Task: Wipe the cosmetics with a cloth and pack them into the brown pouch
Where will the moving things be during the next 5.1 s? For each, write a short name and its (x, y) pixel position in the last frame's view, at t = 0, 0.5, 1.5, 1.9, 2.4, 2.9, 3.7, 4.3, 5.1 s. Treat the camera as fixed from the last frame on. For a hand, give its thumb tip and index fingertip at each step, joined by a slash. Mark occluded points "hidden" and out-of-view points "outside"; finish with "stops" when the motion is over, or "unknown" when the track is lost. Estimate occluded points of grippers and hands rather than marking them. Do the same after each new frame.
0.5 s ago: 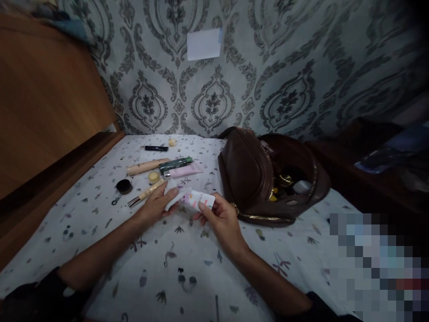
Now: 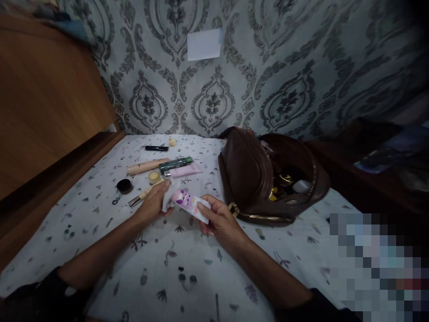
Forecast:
white and purple tube with pink cap: (191, 204) (192, 198) outside (371, 108) (281, 122) hidden hidden hidden hidden
white cloth: (168, 197) (192, 193) (264, 183) hidden hidden hidden hidden hidden hidden
right hand: (196, 202)/(198, 208) (197, 201)/(198, 206) outside/(392, 183) (378, 120)/(383, 128) (301, 109)/(291, 112) (256, 128)/(249, 128) (250, 156)/(247, 152) (244, 151)/(239, 151) (250, 139)/(242, 141)

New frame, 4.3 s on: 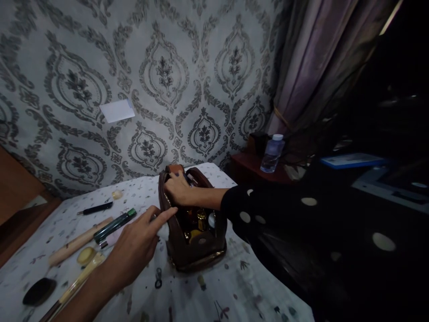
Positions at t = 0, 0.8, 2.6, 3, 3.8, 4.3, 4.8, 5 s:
white cloth: hidden hidden hidden hidden (92, 219) (122, 230) (124, 235) (118, 258)
pale pink tube with silver cap: (113, 238) (113, 238) (113, 238) (113, 238) (113, 238) (113, 238) (131, 230) (138, 253)
slim black tube: (97, 208) (97, 208) (97, 208) (97, 208) (98, 213) (90, 222) stops
left hand: (147, 234)/(175, 210) (148, 234)/(177, 209) (96, 260)/(117, 236) (74, 216)/(80, 208) (91, 224)/(89, 219) (110, 235)/(121, 224) (118, 243)/(122, 231) (115, 261)/(121, 241)
right hand: (170, 193)/(168, 193) (174, 180)/(171, 182) unknown

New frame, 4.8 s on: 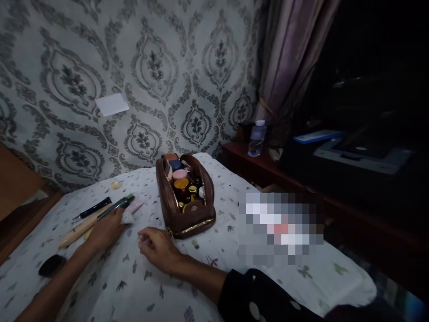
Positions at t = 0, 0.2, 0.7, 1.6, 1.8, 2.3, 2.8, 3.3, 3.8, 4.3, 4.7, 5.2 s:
white cloth: (126, 217) (123, 235) (115, 265) (134, 238) (139, 241) (112, 264) (98, 276) (95, 272) (110, 301) (99, 284) (112, 271) (117, 276)
pale pink tube with silver cap: (133, 208) (141, 221) (145, 244) (148, 249) (148, 248) (128, 256) (103, 270) (99, 268) (101, 275) (112, 293) (121, 293) (116, 282)
left hand: (122, 224)/(124, 214) (120, 237)/(124, 221) (112, 271)/(123, 245) (138, 240)/(135, 227) (138, 244)/(139, 241) (121, 268)/(113, 262) (111, 280)/(103, 278) (106, 251)/(96, 286) (123, 278)/(131, 266) (112, 277)/(114, 271) (113, 269)/(115, 248) (116, 283)/(120, 256)
right hand: (139, 245)/(135, 236) (138, 241)/(140, 229) (139, 245)/(144, 227) (143, 256)/(142, 251) (144, 257)/(141, 251) (137, 258)/(134, 248) (130, 247)/(131, 242) (135, 239)/(137, 233) (130, 252)/(138, 235) (121, 304)/(117, 275) (127, 307)/(118, 279) (138, 284)/(133, 258)

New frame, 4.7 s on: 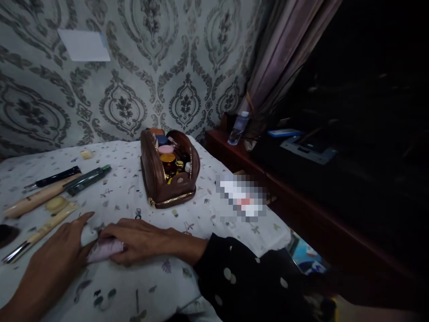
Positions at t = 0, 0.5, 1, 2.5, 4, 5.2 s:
white cloth: (88, 236) (95, 239) hidden (95, 238) (69, 243) (85, 228)
pale pink tube with silver cap: (107, 249) (114, 237) (110, 238) (110, 239) (104, 235) (110, 228)
left hand: (90, 234)/(92, 215) (94, 246)/(98, 222) (101, 229)/(106, 222) (79, 256)/(93, 234) (59, 249)/(62, 245) (69, 241)/(85, 216)
right hand: (109, 264)/(97, 242) (119, 245)/(114, 223) (127, 236)/(126, 229) (123, 237)/(122, 230) (123, 235)/(123, 228) (125, 231)/(124, 228)

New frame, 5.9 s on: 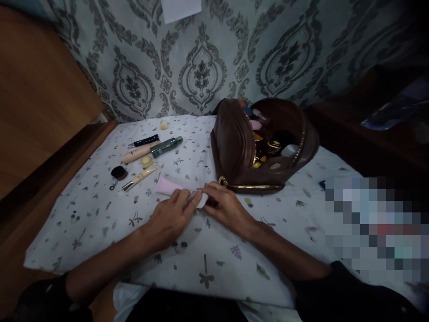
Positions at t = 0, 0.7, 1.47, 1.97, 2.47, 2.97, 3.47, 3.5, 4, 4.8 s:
white cloth: (201, 200) (185, 192) (174, 184) (167, 179) (149, 166) (187, 186) (186, 202) (186, 201) (196, 169) (197, 178)
pale pink tube with silver cap: (173, 189) (182, 191) (183, 190) (184, 192) (183, 173) (177, 168) (221, 189) (223, 188) (340, 178) (253, 113)
left hand: (178, 208)/(199, 191) (167, 204)/(182, 185) unknown
right hand: (201, 202)/(194, 197) (199, 200)/(194, 193) (198, 195)/(196, 194) (201, 190)/(202, 200) (205, 186)/(205, 190) (196, 198)/(195, 189) (225, 175)/(219, 173) (229, 174)/(222, 174) (405, 157)/(324, 146) (254, 119)/(248, 118)

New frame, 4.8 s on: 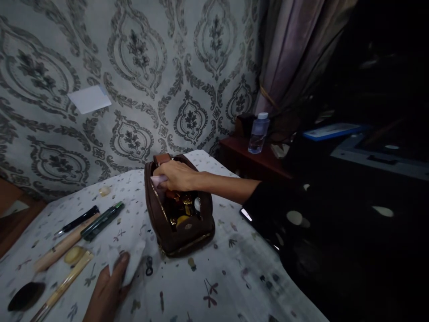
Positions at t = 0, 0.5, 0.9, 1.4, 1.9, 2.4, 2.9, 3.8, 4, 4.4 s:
white cloth: (129, 260) (132, 262) (132, 263) (130, 266) (88, 253) (98, 227) (84, 316) hidden hidden hidden
pale pink tube with silver cap: (159, 181) (163, 182) (164, 181) (164, 179) (166, 178) stops
green bottle: (103, 221) (103, 221) (103, 221) (103, 221) (103, 221) (102, 220) (112, 297) (111, 298) (111, 298) (107, 301)
left hand: (132, 250)/(133, 258) (131, 251)/(133, 253) (132, 254)/(133, 265) (131, 256)/(132, 271) (95, 247)/(102, 248) (98, 233)/(95, 227) outside/(95, 297) (120, 285)/(127, 271) (117, 280)/(122, 274) (136, 288)/(130, 281)
right hand: (162, 184)/(159, 184) (165, 182)/(161, 181) (166, 180)/(168, 178) (163, 180)/(166, 177) (131, 206)/(127, 205) (123, 272)/(119, 274) (127, 304)/(116, 280) (135, 297)/(128, 296) (134, 299)/(125, 295) (136, 294)/(130, 299)

